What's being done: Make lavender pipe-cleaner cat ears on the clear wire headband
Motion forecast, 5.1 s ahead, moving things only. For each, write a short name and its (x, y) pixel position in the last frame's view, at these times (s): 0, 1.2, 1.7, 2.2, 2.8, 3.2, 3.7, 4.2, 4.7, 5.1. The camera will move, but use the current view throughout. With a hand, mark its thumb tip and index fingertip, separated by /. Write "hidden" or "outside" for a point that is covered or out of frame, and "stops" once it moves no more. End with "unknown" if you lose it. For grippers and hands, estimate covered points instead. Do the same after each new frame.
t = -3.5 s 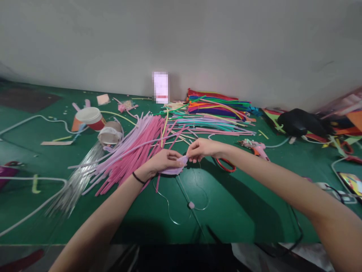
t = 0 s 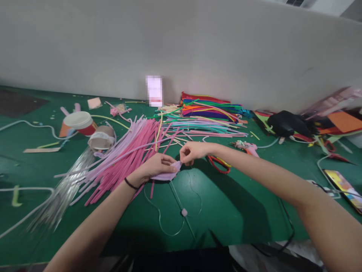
clear wire frame with lavender pipe-cleaner ear: (170, 175) (187, 159) (187, 162) (184, 164) (186, 159) (185, 157) (186, 154) (186, 156) (187, 151) (195, 137)
left hand: (179, 172)/(179, 167) (178, 160)/(174, 164) (179, 161)/(177, 162) (179, 161)/(176, 162) (184, 158)/(182, 159) (184, 155)/(181, 157) (178, 148)/(177, 152) (178, 149)/(174, 153) (167, 139)/(174, 148) (194, 159)/(190, 144)
right hand: (183, 165)/(185, 164) (200, 151)/(200, 155) (197, 154)/(199, 159) (193, 156)/(192, 160) (192, 152)/(193, 155) (193, 152)/(194, 155) (198, 149)/(196, 153) (197, 151)/(197, 157) (199, 151)/(201, 156) (201, 148)/(201, 149)

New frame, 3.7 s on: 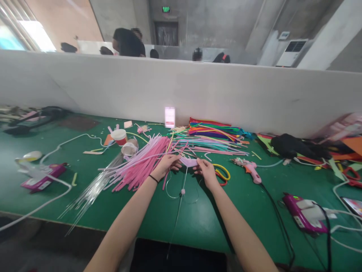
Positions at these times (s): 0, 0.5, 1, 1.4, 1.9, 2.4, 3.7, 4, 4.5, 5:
clear wire frame with lavender pipe-cleaner ear: (188, 162) (189, 163) (190, 158) (198, 148) (190, 153) (190, 153) (190, 153) (191, 152) (190, 152) (189, 157)
left hand: (182, 157)/(182, 161) (182, 158)/(179, 161) (174, 149)/(179, 157) (193, 166)/(192, 155) (190, 161)/(191, 164) (191, 162)/(191, 166) (191, 162)/(190, 168) (192, 163)/(190, 169) (191, 163)/(189, 168) (187, 158)/(185, 168)
right hand: (197, 159)/(197, 163) (196, 161)/(197, 166) (198, 161)/(200, 165) (200, 159)/(201, 160) (195, 162)/(192, 165) (194, 165)/(192, 168) (194, 166)/(194, 170) (193, 168)/(196, 172) (193, 167)/(195, 172) (189, 173)/(190, 176)

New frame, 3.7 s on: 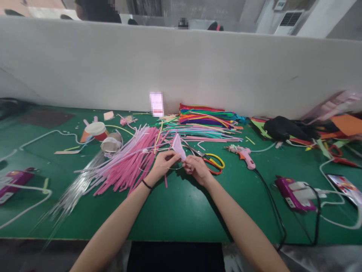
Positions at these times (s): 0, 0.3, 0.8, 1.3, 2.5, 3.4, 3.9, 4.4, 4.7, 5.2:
clear wire frame with lavender pipe-cleaner ear: (178, 147) (179, 147) (179, 147) (177, 152) hidden (194, 163) (189, 161) stops
left hand: (182, 156)/(181, 161) (183, 157)/(182, 163) (182, 156)/(181, 162) (178, 151)/(176, 161) (178, 152)/(180, 162) (141, 143)/(140, 140) (181, 160)/(183, 153) (173, 157)/(175, 154) (175, 164)/(177, 161) (173, 164)/(176, 164)
right hand: (185, 160)/(186, 163) (185, 161)/(188, 165) (185, 161)/(187, 165) (180, 168)/(182, 170) unknown

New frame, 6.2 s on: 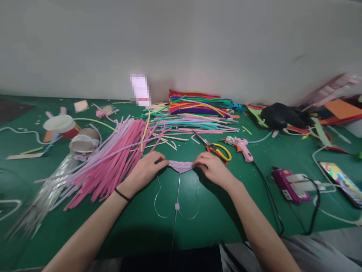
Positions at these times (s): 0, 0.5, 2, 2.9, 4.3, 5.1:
long lavender pipe cleaner: hidden hidden (133, 147) (170, 163) (210, 144) (195, 152)
left hand: (161, 164)/(169, 165) (161, 167)/(172, 170) (115, 146)/(114, 146) (167, 167)/(168, 165) (154, 159)/(160, 152) (161, 171)/(161, 168)
right hand: (198, 164)/(192, 168) (200, 172)/(193, 178) (191, 150)/(186, 148) (175, 159)/(173, 158) (196, 147)/(194, 151) (182, 161)/(183, 160)

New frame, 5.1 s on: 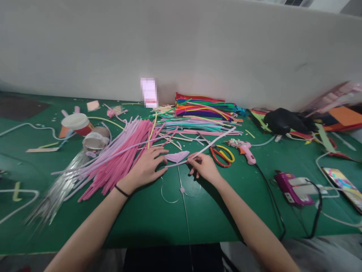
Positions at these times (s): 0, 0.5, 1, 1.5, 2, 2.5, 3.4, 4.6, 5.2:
clear wire frame with lavender pipe-cleaner ear: (177, 158) (175, 159) (173, 159) (174, 159) (172, 160) (169, 160) (170, 161) (169, 157) (169, 157)
long lavender pipe cleaner: (200, 152) (204, 157) (203, 165) (203, 171) (203, 171) (201, 170) (198, 153) (172, 139) (188, 147)
left hand: (167, 168)/(168, 165) (164, 160)/(165, 162) (160, 161)/(162, 160) (162, 157)/(164, 157) (161, 157)/(162, 157) (160, 157)/(161, 158) (170, 166)/(172, 165) (169, 163)/(171, 164) (171, 162)/(175, 163)
right hand: (187, 160)/(188, 159) (185, 166)/(183, 167) (183, 167)/(183, 169) (180, 168)/(180, 166) (178, 167)/(177, 166) (175, 168)/(173, 168) (177, 166)/(174, 166) (172, 166)/(172, 164) (172, 164)/(173, 163)

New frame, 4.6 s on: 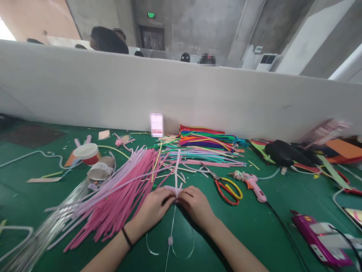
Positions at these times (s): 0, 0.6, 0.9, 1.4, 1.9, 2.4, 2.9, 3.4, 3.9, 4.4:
clear wire frame with lavender pipe-cleaner ear: (175, 192) (174, 192) (174, 191) (179, 189) (176, 192) (178, 191) (186, 188) (185, 185) (184, 183) (183, 182)
long lavender pipe cleaner: (177, 171) (194, 180) (191, 181) (191, 168) (173, 175) (178, 170) (150, 224) (167, 199) (158, 182) (149, 177)
left hand: (174, 198)/(176, 200) (176, 198)/(181, 199) (176, 199)/(181, 199) (176, 199)/(181, 198) (177, 200)/(180, 197) (178, 200)/(178, 200) (176, 205)/(176, 204) (177, 200)/(178, 198) (176, 195)/(176, 195) (173, 191)/(171, 191)
right hand: (177, 202)/(176, 200) (177, 199)/(178, 199) (179, 202)/(173, 191) (183, 205)/(174, 191) (182, 202)/(177, 186) (182, 201)/(179, 198) (182, 204)/(177, 204) (182, 201)/(177, 200) (187, 199)/(180, 197) (185, 202)/(180, 200)

